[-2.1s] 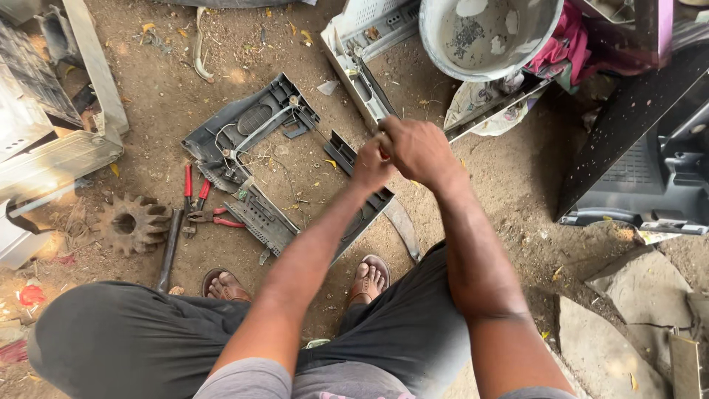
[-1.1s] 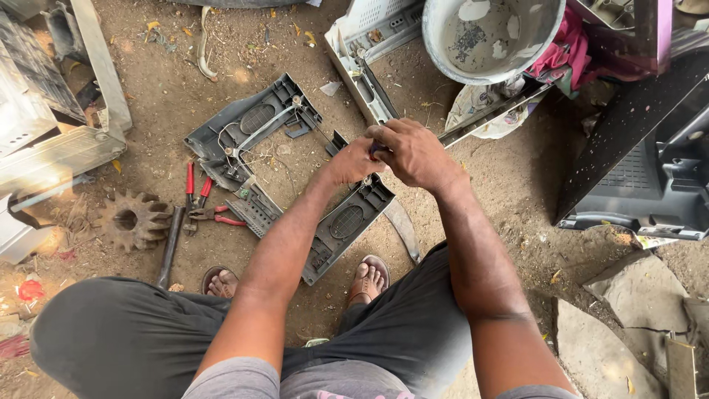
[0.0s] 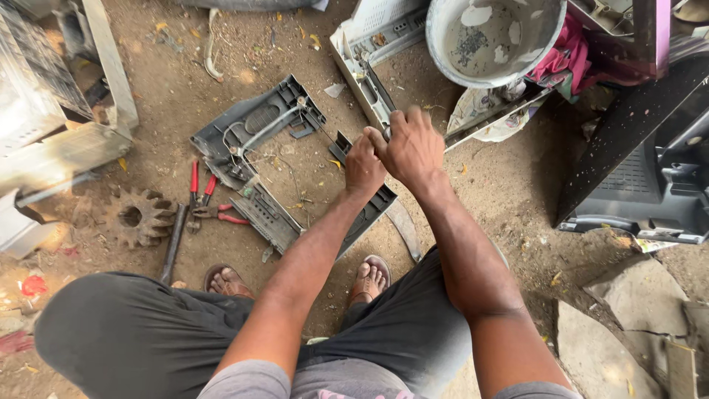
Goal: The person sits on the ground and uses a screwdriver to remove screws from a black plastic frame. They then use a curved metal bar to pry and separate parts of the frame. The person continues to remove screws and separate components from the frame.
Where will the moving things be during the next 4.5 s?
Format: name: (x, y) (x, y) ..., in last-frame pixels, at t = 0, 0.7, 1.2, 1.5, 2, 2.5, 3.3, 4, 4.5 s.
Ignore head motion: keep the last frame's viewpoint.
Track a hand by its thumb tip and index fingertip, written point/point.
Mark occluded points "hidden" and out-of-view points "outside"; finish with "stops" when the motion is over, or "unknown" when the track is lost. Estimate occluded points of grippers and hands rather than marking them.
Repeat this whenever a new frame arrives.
red and blue handled screwdriver: (385, 137) (386, 139) (388, 140) (382, 148) (380, 154) (383, 155) (386, 144) (398, 140) (416, 121)
left hand: (391, 145)/(378, 140) (391, 146)/(376, 139) (393, 142)/(381, 144) (393, 154)/(386, 139) (388, 157)/(384, 149) (384, 166)/(379, 163) (381, 159)/(376, 155) (377, 181)/(361, 162) (337, 173)/(331, 168)
right hand: (370, 132)/(396, 126) (384, 145)/(397, 141) (386, 146)/(397, 138) (383, 144)/(371, 139) (383, 150)/(367, 145) (387, 149)/(376, 151) (381, 149)/(377, 125) (401, 130)/(400, 114) (423, 118)/(423, 97)

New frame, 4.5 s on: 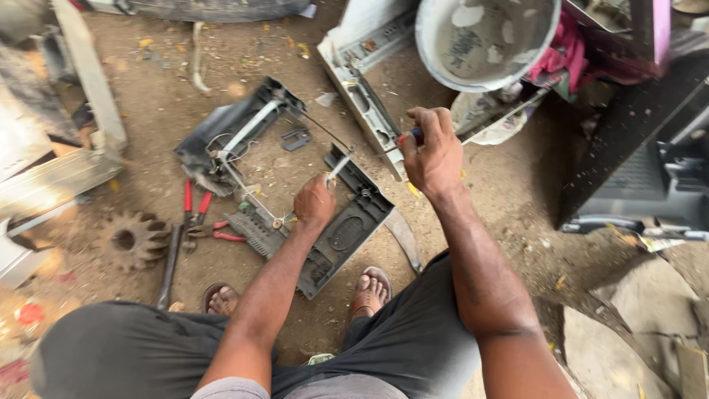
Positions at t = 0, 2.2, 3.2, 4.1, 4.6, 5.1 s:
red and blue handled screwdriver: (408, 139) hidden (351, 152) (345, 168) (345, 168) (350, 177)
black plastic frame: (277, 186) (273, 177) (278, 164) stops
left hand: (331, 185)/(325, 180) (268, 184)/(259, 178) (314, 243)/(308, 235) (350, 183)/(347, 180) stops

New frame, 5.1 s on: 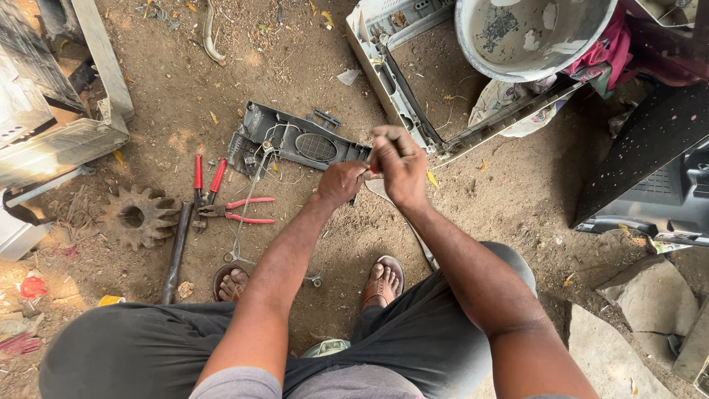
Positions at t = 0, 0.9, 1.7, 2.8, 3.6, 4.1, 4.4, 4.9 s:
red and blue handled screwdriver: (374, 164) (376, 140) (380, 158) (385, 152) (369, 147) (369, 137) (355, 143) (376, 136)
left hand: (372, 173)/(366, 168) (388, 150)/(385, 148) (403, 167)/(396, 147) (404, 159)/(398, 143) (393, 138)/(393, 135) (382, 136)/(379, 133) (373, 126)/(364, 126) (380, 147)/(377, 132)
right hand: (378, 141)/(371, 138) (370, 135)/(365, 135) (372, 153)/(367, 157) (375, 142)/(371, 148) (365, 170)/(367, 139) (372, 145)/(363, 136) (345, 149)/(349, 131) (376, 141)/(373, 144)

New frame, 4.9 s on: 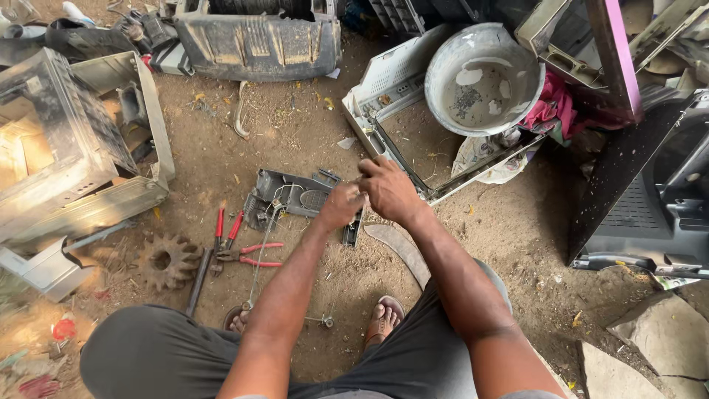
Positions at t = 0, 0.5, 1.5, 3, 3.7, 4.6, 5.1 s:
red and blue handled screwdriver: (363, 185) (357, 178) (332, 175) (345, 190) (347, 187) (349, 179) (351, 210)
left hand: (369, 196)/(366, 185) (369, 186)/(356, 176) (352, 181)/(336, 182) (352, 195)/(350, 186) (360, 190)/(349, 182) (351, 194)/(348, 194) (359, 220)/(353, 213)
right hand: (360, 186)/(359, 189) (351, 178)/(357, 176) (328, 178)/(336, 165) (352, 195)/(344, 189) (344, 187)/(347, 177) (341, 186)/(350, 159) (353, 197)/(352, 174)

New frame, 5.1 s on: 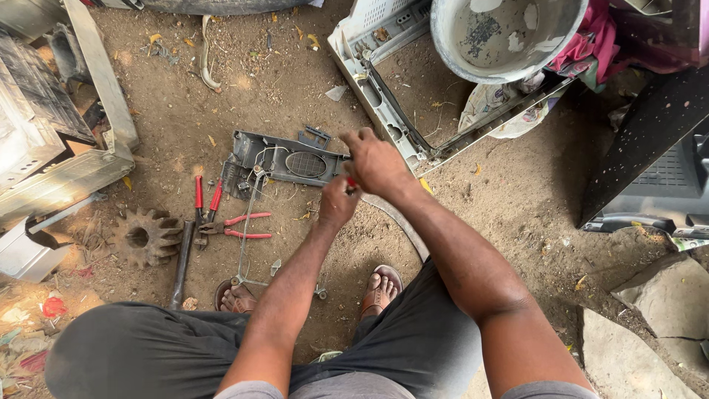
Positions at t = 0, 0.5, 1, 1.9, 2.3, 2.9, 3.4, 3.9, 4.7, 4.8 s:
red and blue handled screwdriver: (351, 180) (385, 144) (311, 148) (242, 152) (243, 153) (243, 153) (241, 141) (249, 149) (241, 150) (238, 148)
left hand: (360, 187)/(354, 180) (338, 188)/(337, 187) (310, 167)/(304, 147) (258, 164)/(252, 167) (256, 167)/(252, 169) (255, 168)/(252, 169) (260, 159)/(254, 157) (266, 159)/(261, 160) (269, 150)/(256, 137) (268, 147)/(255, 134)
right hand: (353, 168)/(351, 140) (389, 156)/(385, 152) (313, 155)/(314, 135) (215, 165)/(210, 141) (215, 166)/(210, 140) (213, 165)/(215, 137) (214, 148)/(207, 125) (208, 123)/(226, 145) (205, 151)/(196, 148) (200, 146)/(191, 143)

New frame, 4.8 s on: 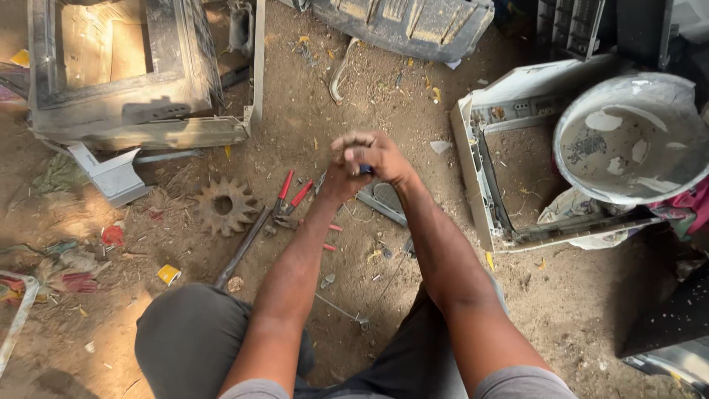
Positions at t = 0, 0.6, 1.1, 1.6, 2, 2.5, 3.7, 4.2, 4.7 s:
red and blue handled screwdriver: (361, 167) (371, 164) (368, 169) (355, 154) (363, 172) (356, 157) (363, 162) (358, 158) (357, 153)
left hand: (377, 173)/(370, 157) (386, 175)/(380, 165) (383, 171)/(377, 158) (373, 151)/(358, 157) (383, 165)/(376, 157) (377, 159)/(369, 160) (390, 157)/(388, 161) (382, 158)/(374, 153) (380, 155)/(365, 149)
right hand: (346, 158)/(336, 151) (358, 155)/(351, 155) (353, 160)/(355, 166) (341, 163)/(368, 154) (363, 177)/(355, 173) (348, 151)/(365, 158) (362, 181)/(353, 169) (366, 178)/(361, 168) (361, 150)/(374, 152)

